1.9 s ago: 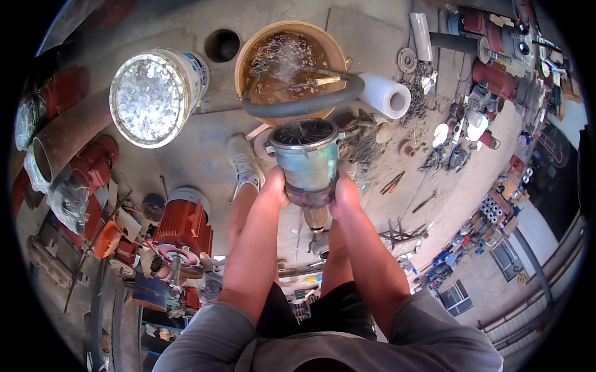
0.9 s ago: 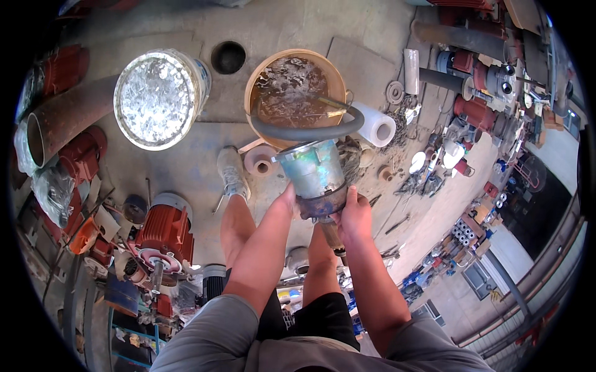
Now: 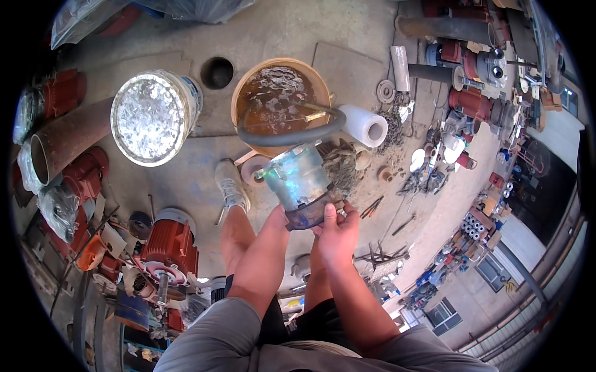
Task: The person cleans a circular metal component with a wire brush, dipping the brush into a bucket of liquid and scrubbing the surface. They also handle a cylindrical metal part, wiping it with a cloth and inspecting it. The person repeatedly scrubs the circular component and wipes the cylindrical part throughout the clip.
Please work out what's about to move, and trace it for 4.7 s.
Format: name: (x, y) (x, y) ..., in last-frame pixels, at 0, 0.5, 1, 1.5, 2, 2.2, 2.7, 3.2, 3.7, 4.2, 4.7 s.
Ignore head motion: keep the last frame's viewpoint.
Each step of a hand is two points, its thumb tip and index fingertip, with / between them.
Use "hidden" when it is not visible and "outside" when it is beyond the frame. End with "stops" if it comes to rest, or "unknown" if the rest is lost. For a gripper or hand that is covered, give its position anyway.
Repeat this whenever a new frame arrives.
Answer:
green cylindrical metal pump housing with impeller and shaft: (300, 185) (310, 193) (320, 254) (348, 316) (416, 281) (426, 252) (424, 218) (422, 209) (423, 206) (417, 203) (416, 203)
left hand: (305, 172)/(321, 177) (302, 166)/(317, 166) (288, 221)/(298, 203) (326, 303)/(327, 291) (389, 261)/(389, 254) (398, 236)/(398, 231) (400, 202)/(401, 200) (397, 188)/(398, 188) (400, 184)/(400, 182) (355, 221)/(348, 221) (304, 280)/(304, 279)
right hand: (331, 205)/(341, 202) (325, 214)/(338, 206) (338, 258)/(342, 238) (363, 288)/(356, 283) (408, 254)/(403, 255) (417, 233)/(412, 231) (416, 200)/(411, 199) (414, 185)/(408, 186) (413, 179)/(410, 180) (416, 184)/(412, 185) (397, 248)/(396, 245)

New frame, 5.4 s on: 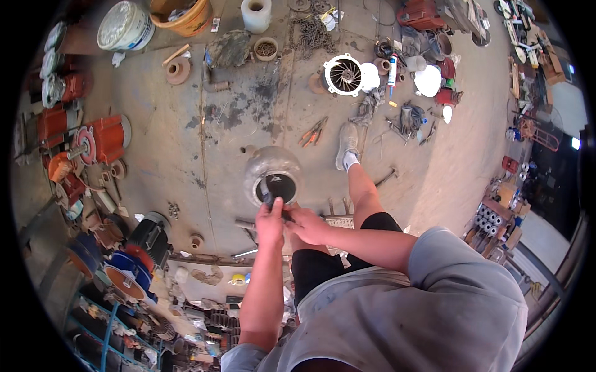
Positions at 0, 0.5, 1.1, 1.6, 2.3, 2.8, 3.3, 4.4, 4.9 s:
gray metal kettle with black handle: (274, 179) (334, 141) (347, 132) (345, 135) stops
left hand: (279, 198)/(281, 200) (348, 140)/(350, 146) (361, 120)/(362, 127) (357, 122)/(360, 130) (357, 125)/(359, 133) (338, 125)/(335, 131) (245, 232)/(243, 235) (257, 258)/(256, 260) (259, 257)/(259, 259)
right hand: (288, 224)/(286, 211) (347, 164)/(340, 155) (363, 138)/(356, 148) (360, 140)/(351, 149) (358, 142)/(350, 152) (359, 140)/(352, 152) (359, 137)/(351, 149) stops

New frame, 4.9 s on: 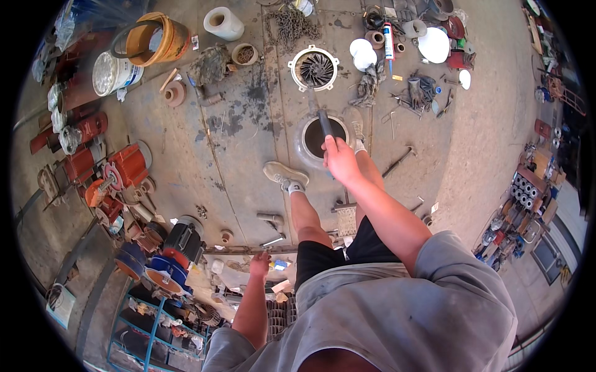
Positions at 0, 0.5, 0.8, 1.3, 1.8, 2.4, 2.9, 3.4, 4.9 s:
gray metal kettle with black handle: (324, 139) (321, 139) (322, 139) (324, 139) (327, 136) (326, 141) (306, 147) (308, 137) (291, 144)
left hand: (266, 252)/(268, 253) (266, 252)/(268, 253) (265, 252)/(268, 252) (292, 191)/(294, 185) (331, 141)/(324, 138) (324, 141)/(327, 143) (312, 152)/(315, 155) (314, 132)/(314, 139) (278, 168)/(277, 170)
right hand: (328, 137)/(324, 150) (326, 136)/(321, 149) (327, 136)/(321, 149) (329, 136)/(323, 149) (328, 142)/(324, 149) (323, 164)/(318, 169) (310, 174)/(307, 174) (309, 155)/(304, 160) (291, 190)/(292, 182)

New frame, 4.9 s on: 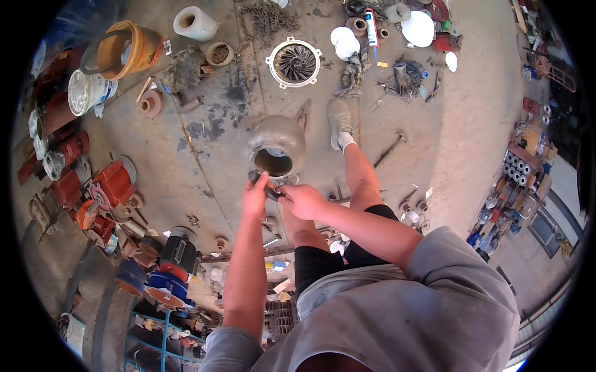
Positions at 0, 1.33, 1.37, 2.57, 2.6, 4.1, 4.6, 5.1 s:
gray metal kettle with black handle: (276, 149) (217, 200) (216, 199) (215, 205) stops
left hand: (265, 174)/(265, 176) (217, 205)/(211, 206) (217, 197)/(214, 198) (306, 158)/(297, 147) (309, 159)/(299, 148) (271, 109)/(257, 101) stops
right hand: (282, 198)/(282, 188) (309, 181)/(315, 183) (311, 184)/(318, 186) (296, 158)/(300, 154) (294, 157)/(298, 151) (334, 78)/(314, 56) (327, 84)/(314, 62) (322, 93)/(311, 73)

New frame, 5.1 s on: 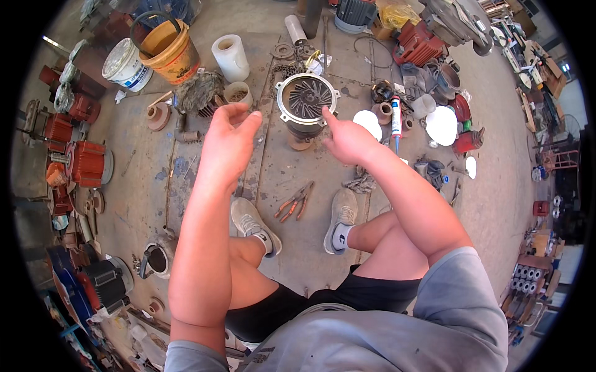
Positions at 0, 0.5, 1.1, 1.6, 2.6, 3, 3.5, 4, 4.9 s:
green cylindrical metal pump housing with impeller and shaft: (306, 106) (306, 106) (306, 106) (306, 106) (306, 106) (306, 106) (298, 106) (293, 107) (299, 106)
left hand: (257, 113)/(245, 108) (259, 116)/(247, 110) (267, 119)/(252, 111) (265, 123)/(249, 114) (242, 92)/(248, 98) (262, 144)/(248, 130) (305, 145)/(295, 116) (305, 142)/(299, 117) (310, 141)/(303, 117)
right hand: (330, 142)/(322, 115) (325, 182)/(312, 160) (327, 182)/(321, 155) (329, 181)/(323, 154) (279, 211)/(263, 154) (343, 202)/(342, 188) (296, 136)/(310, 116) (294, 132)/(299, 121) (322, 124)/(333, 119)

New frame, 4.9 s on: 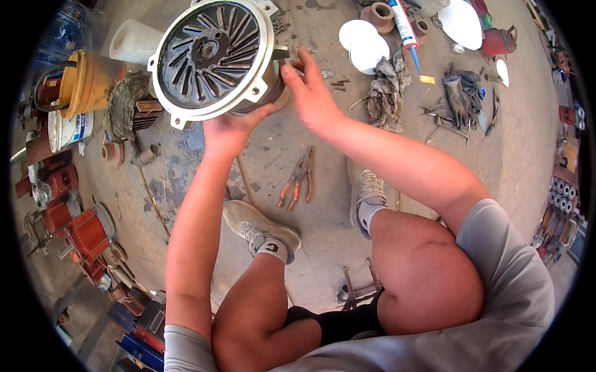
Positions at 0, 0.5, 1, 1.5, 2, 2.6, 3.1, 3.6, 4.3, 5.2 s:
green cylindrical metal pump housing with impeller and shaft: (223, 65) (218, 61) (232, 64) (242, 69) (237, 70) (229, 71) (194, 81) (231, 70) (250, 66) (253, 59)
dirty gray rag: (387, 93) (387, 93) (387, 93) (387, 93) (387, 93) (348, 78) (288, 84) (322, 58) (340, 114) (371, 128)
left hand: (273, 109)/(246, 74) (273, 111)/(246, 76) (269, 110)/(241, 74) (257, 112)/(230, 78) (249, 116)/(224, 84) (243, 121)/(222, 93) (207, 129)/(209, 117) (247, 119)/(224, 91) (264, 104)/(229, 77) (275, 95)/(230, 72)
right hand: (283, 70)/(304, 51) (283, 84)/(306, 51) (286, 76)/(307, 46) (315, 57)/(317, 42) (377, 118)/(384, 77) (358, 87)/(356, 62) (277, 84)/(268, 37) (324, 28)/(331, 13) (337, 107)/(342, 77) (351, 33)/(339, 49)

